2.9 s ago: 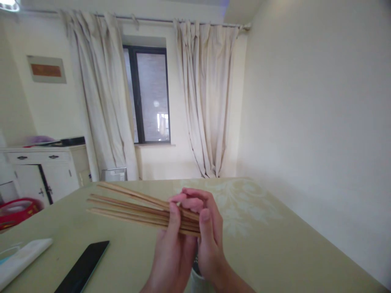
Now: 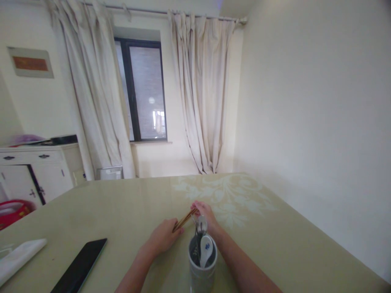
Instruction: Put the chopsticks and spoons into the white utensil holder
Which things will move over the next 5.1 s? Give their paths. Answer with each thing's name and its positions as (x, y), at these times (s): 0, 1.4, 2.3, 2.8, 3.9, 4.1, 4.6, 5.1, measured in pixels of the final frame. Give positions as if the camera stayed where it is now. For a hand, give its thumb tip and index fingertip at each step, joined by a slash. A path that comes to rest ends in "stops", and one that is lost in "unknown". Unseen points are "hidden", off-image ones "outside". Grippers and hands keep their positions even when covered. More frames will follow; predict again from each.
bundle of wooden chopsticks: (182, 222) (179, 230) stops
slender metal spoon: (199, 234) (204, 218) (163, 212) (169, 218) (172, 220) (178, 219) stops
wide-bowled metal spoon: (203, 231) (203, 231) (203, 231) (206, 236) (200, 199) (193, 201) (190, 198) (163, 214)
left hand: (181, 228)/(177, 233) (174, 223)/(175, 216) (160, 214)/(163, 216) (163, 220)/(166, 220) (164, 221)/(166, 223) (168, 203)/(169, 205) (185, 199)/(186, 205) (160, 215)/(162, 218)
right hand: (193, 199)/(192, 208) (210, 192)/(212, 195) (202, 225)/(210, 210) (207, 227)/(205, 220) (206, 188)/(206, 189) (199, 197)/(198, 192) (202, 195)/(205, 193) (201, 247)/(204, 222)

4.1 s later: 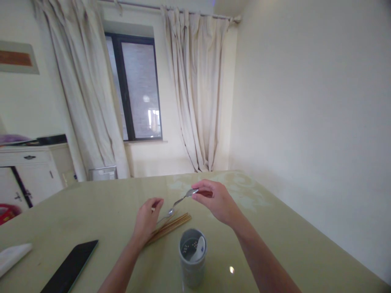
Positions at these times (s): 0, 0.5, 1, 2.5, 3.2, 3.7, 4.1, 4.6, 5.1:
white utensil holder: (193, 258) (193, 258) (193, 258) (193, 258) (193, 258) (194, 265) (192, 260) (195, 243) (193, 242)
wide-bowled metal spoon: (184, 198) (180, 195) (156, 213) (171, 213) stops
white ceramic spoon: (199, 248) (199, 248) (199, 248) (199, 225) (161, 211) (159, 216) stops
wooden chopstick: hidden hidden hidden hidden hidden hidden hidden (173, 222) (166, 218)
left hand: (162, 202)/(163, 203) (179, 196)/(180, 202) (155, 214)/(157, 216) (161, 208)/(163, 208) (157, 208)/(159, 210) (153, 215)/(155, 219) (163, 212)/(166, 213) (168, 230)/(171, 228) (173, 207)/(172, 211)
right hand: (191, 194)/(191, 189) (195, 192)/(198, 190) (194, 243)/(198, 219) (213, 209)/(207, 208) (188, 215)/(192, 204) (183, 274)/(186, 233) (183, 274)/(187, 238) (183, 248)/(188, 225) (183, 220)/(189, 208)

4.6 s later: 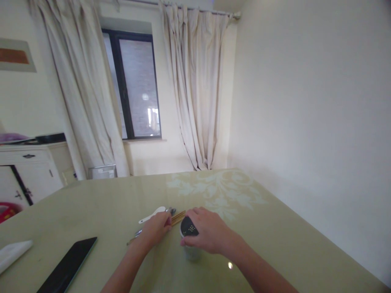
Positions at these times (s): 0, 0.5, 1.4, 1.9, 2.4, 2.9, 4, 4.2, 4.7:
wooden chopstick: (170, 220) (163, 216) (199, 207) (196, 211) (197, 209) stops
wooden chopstick: hidden hidden hidden (173, 217) (167, 191) (197, 193) (199, 212) stops
left hand: (166, 228)/(169, 226) (170, 205)/(169, 209) (167, 221)/(169, 221) (171, 226)/(170, 227) (170, 192)/(168, 193) (187, 203)/(189, 200) (167, 223)/(168, 224) stops
right hand: (179, 245)/(185, 223) (179, 218)/(186, 206) (198, 193)/(199, 195) (193, 210)/(196, 211) (197, 201)/(205, 208) (208, 180)/(203, 187) (198, 211)/(200, 219) (198, 219)/(198, 224) (195, 225)/(197, 225)

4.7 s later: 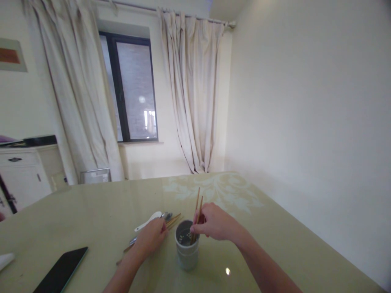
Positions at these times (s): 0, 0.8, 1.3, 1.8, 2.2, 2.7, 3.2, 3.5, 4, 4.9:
wooden chopstick: (168, 222) (185, 202) (197, 201) (190, 218) (192, 219) (199, 220) (203, 218) stops
wooden chopstick: hidden hidden hidden hidden hidden (165, 223) (163, 210) (192, 208) (205, 212) (199, 223)
left hand: (164, 228)/(164, 231) (186, 209)/(188, 206) (159, 222)/(161, 223) (157, 231)/(159, 231) (156, 234)/(159, 232) (156, 235)/(159, 235) (169, 208)/(167, 212) (190, 214)/(185, 214) (160, 218)/(161, 223) (153, 233)/(155, 233)
right hand: (193, 231)/(195, 231) (194, 196)/(190, 201) (206, 188)/(205, 196) (193, 215)/(191, 218) (192, 219)/(195, 228) (198, 205)/(203, 212) (201, 198)/(212, 201) (198, 196)/(197, 202) (206, 193)/(207, 205) (196, 229)/(198, 239)

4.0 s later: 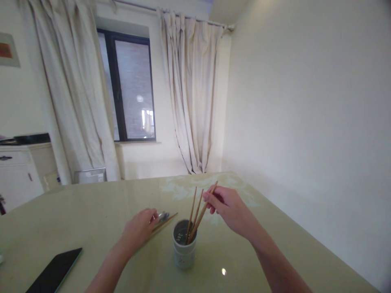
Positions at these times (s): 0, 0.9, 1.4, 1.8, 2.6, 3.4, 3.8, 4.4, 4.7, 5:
wooden chopstick: (203, 211) (197, 222) (199, 221) (199, 220) hidden hidden hidden hidden hidden hidden
wooden chopstick: hidden hidden (158, 226) (175, 205) (202, 210) (198, 216) (199, 214) (198, 215) (198, 215) (197, 218)
wooden chopstick: hidden hidden hidden hidden (137, 241) (137, 241) (137, 241) (137, 241) (160, 227) (165, 198)
left hand: (157, 218)/(158, 223) (150, 234)/(152, 233) (151, 232)/(153, 233) (178, 206)/(176, 208) (191, 237)/(191, 235) (189, 237)/(191, 240) (187, 227)/(188, 235) (155, 231)/(159, 229) (155, 227)/(157, 230) (168, 202)/(167, 204)
right hand: (204, 192)/(205, 204) (194, 228)/(196, 238) (193, 230)/(197, 234) (199, 198)/(202, 198) (198, 195)/(202, 211) (197, 208)/(199, 214) (200, 204)/(202, 208) (199, 203)/(202, 207) (199, 203)/(202, 207) (197, 194)/(199, 204)

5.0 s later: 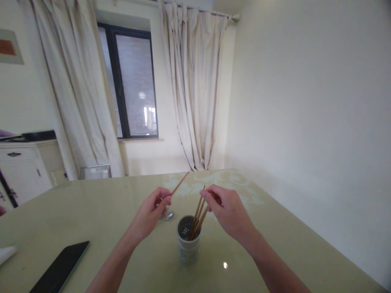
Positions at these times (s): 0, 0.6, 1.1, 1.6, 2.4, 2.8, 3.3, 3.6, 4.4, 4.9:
white utensil holder: (189, 240) (189, 240) (189, 240) (189, 240) (189, 240) (189, 240) (191, 242) (192, 244) (193, 251) (193, 251)
wide-bowled metal spoon: (164, 212) (164, 212) (164, 212) (162, 214) (197, 194) (200, 199) (191, 212) (190, 211) (186, 219) (186, 221)
wooden chopstick: (169, 196) (218, 186) (202, 214) (205, 212) (203, 213) hidden hidden hidden hidden hidden
left hand: (172, 199)/(171, 201) (174, 215)/(173, 218) (153, 228)/(156, 226) (156, 222)/(157, 227) (185, 205)/(186, 208) (190, 235)/(189, 211) (196, 247)/(191, 230) (194, 244)/(188, 231) (174, 218)/(175, 224) (152, 225)/(157, 223)
right hand: (201, 192)/(202, 202) (229, 174)/(226, 178) (202, 193)/(204, 203) (210, 189)/(210, 195) (215, 179)/(212, 182) (206, 185)/(203, 187) (192, 200)/(190, 204) (191, 201)/(188, 201) (189, 207)/(186, 203) (185, 209)/(185, 208)

